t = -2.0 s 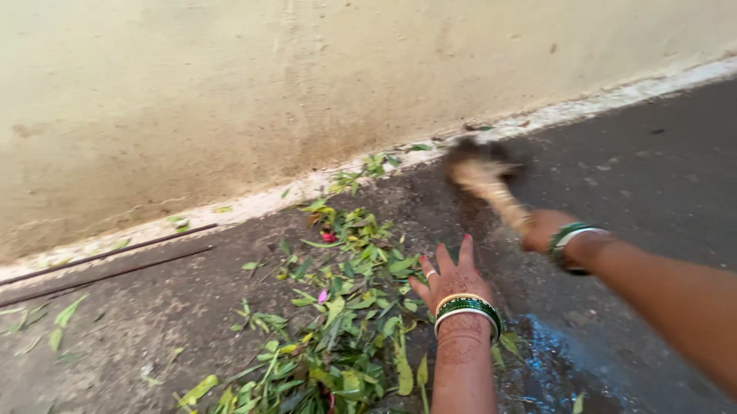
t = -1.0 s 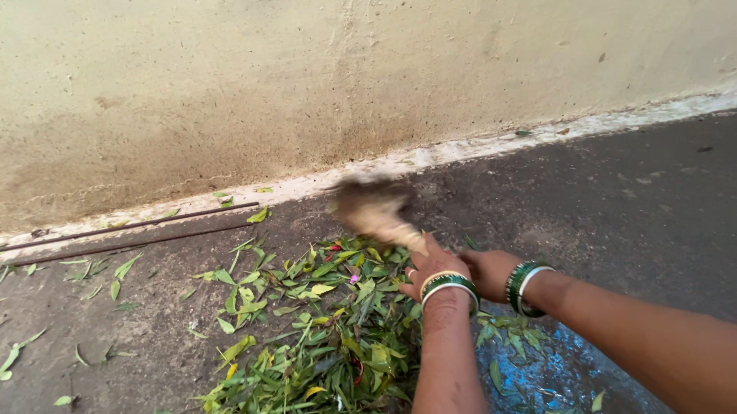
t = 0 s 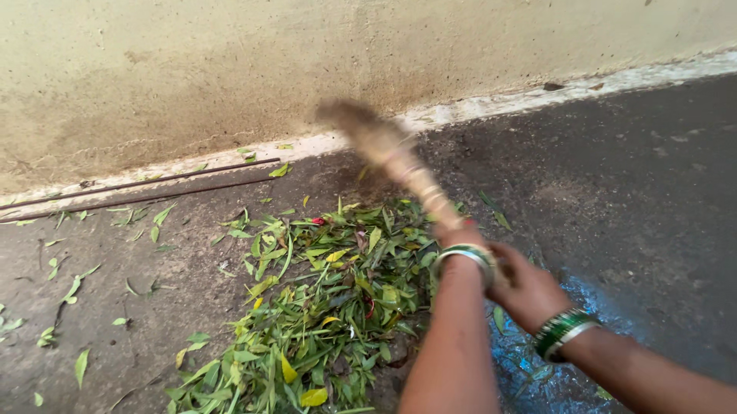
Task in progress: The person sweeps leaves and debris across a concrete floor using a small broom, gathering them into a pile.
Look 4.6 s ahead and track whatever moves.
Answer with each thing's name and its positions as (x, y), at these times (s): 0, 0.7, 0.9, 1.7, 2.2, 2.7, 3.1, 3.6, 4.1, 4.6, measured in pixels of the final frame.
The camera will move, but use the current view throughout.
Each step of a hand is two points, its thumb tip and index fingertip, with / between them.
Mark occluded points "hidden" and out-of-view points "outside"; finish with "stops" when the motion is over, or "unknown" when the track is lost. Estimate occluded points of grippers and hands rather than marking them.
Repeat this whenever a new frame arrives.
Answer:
small straw hand broom: (412, 175) (482, 230) (489, 225) (389, 359) (313, 309) (362, 346) (320, 296) (313, 335) (348, 267) (366, 295)
pile of green leaves: (317, 305) (309, 308) (309, 308) (329, 309) (265, 341) (277, 320) (273, 330) (267, 337) (261, 361) (261, 361)
left hand: (474, 225)/(445, 226) (439, 272)/(432, 299) (440, 269)/(429, 291) outside/(292, 408) (296, 398)/(265, 400) outside/(271, 411) (308, 381)/(280, 388) outside (389, 378)/(369, 351) outside
right hand: (483, 282)/(495, 247) (591, 215)/(592, 211) (594, 190)/(590, 187) (479, 205)/(477, 200) (426, 243)/(425, 231) (487, 231)/(484, 223) (484, 263)/(480, 251) (450, 297)/(447, 286) (378, 292)/(376, 282) (424, 343)/(416, 311)

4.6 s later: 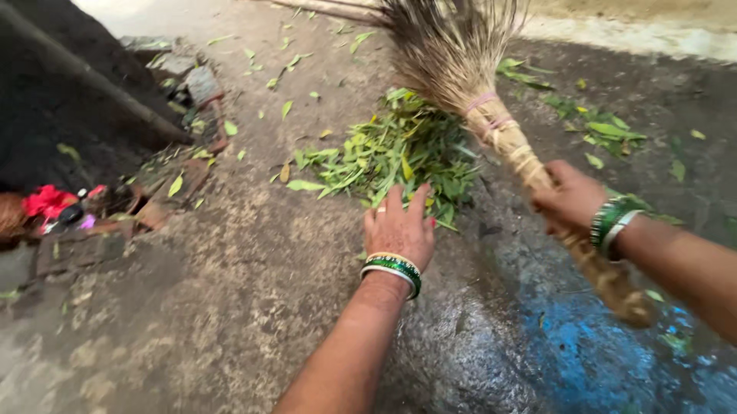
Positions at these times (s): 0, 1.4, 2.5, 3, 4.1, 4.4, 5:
small straw hand broom: (507, 140) (457, 160) (275, 199) (342, 127) (268, 170) (241, 203) (138, 313)
pile of green leaves: (397, 155) (458, 92) stops
left hand: (432, 222)/(425, 185) (400, 216)/(401, 180) (333, 186)/(333, 152) (326, 132)/(333, 112) (299, 143)/(299, 138) (273, 179)/(274, 180) (193, 225)/(201, 230)
right hand: (531, 199)/(539, 179) (472, 194)/(488, 188) (346, 256)/(349, 236) (372, 175)/(388, 174) (359, 219)/(362, 196) (323, 239)/(327, 220) (267, 316)/(268, 294)

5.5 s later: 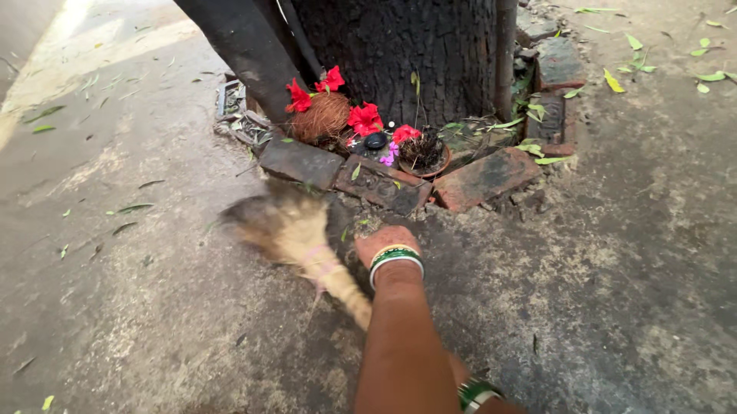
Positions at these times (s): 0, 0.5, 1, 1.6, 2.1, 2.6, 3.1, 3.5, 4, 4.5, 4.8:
small straw hand broom: (328, 274) (487, 254) (402, 273) (394, 271) (482, 306) (633, 265) (577, 299) outside outside outside outside
left hand: (406, 237)/(401, 239) (439, 184)/(427, 193) (493, 183)/(478, 185) (529, 203)/(516, 192) (554, 177)/(561, 136) (596, 184)/(612, 143) (702, 211)/(731, 171) (716, 225)/outside outside outside outside
right hand: (426, 375)/(429, 351) (596, 389)/(598, 353) (526, 367)/(532, 356) (510, 344)/(512, 334) (600, 398)/(595, 380) outside (689, 390)/(683, 376) outside outside outside outside

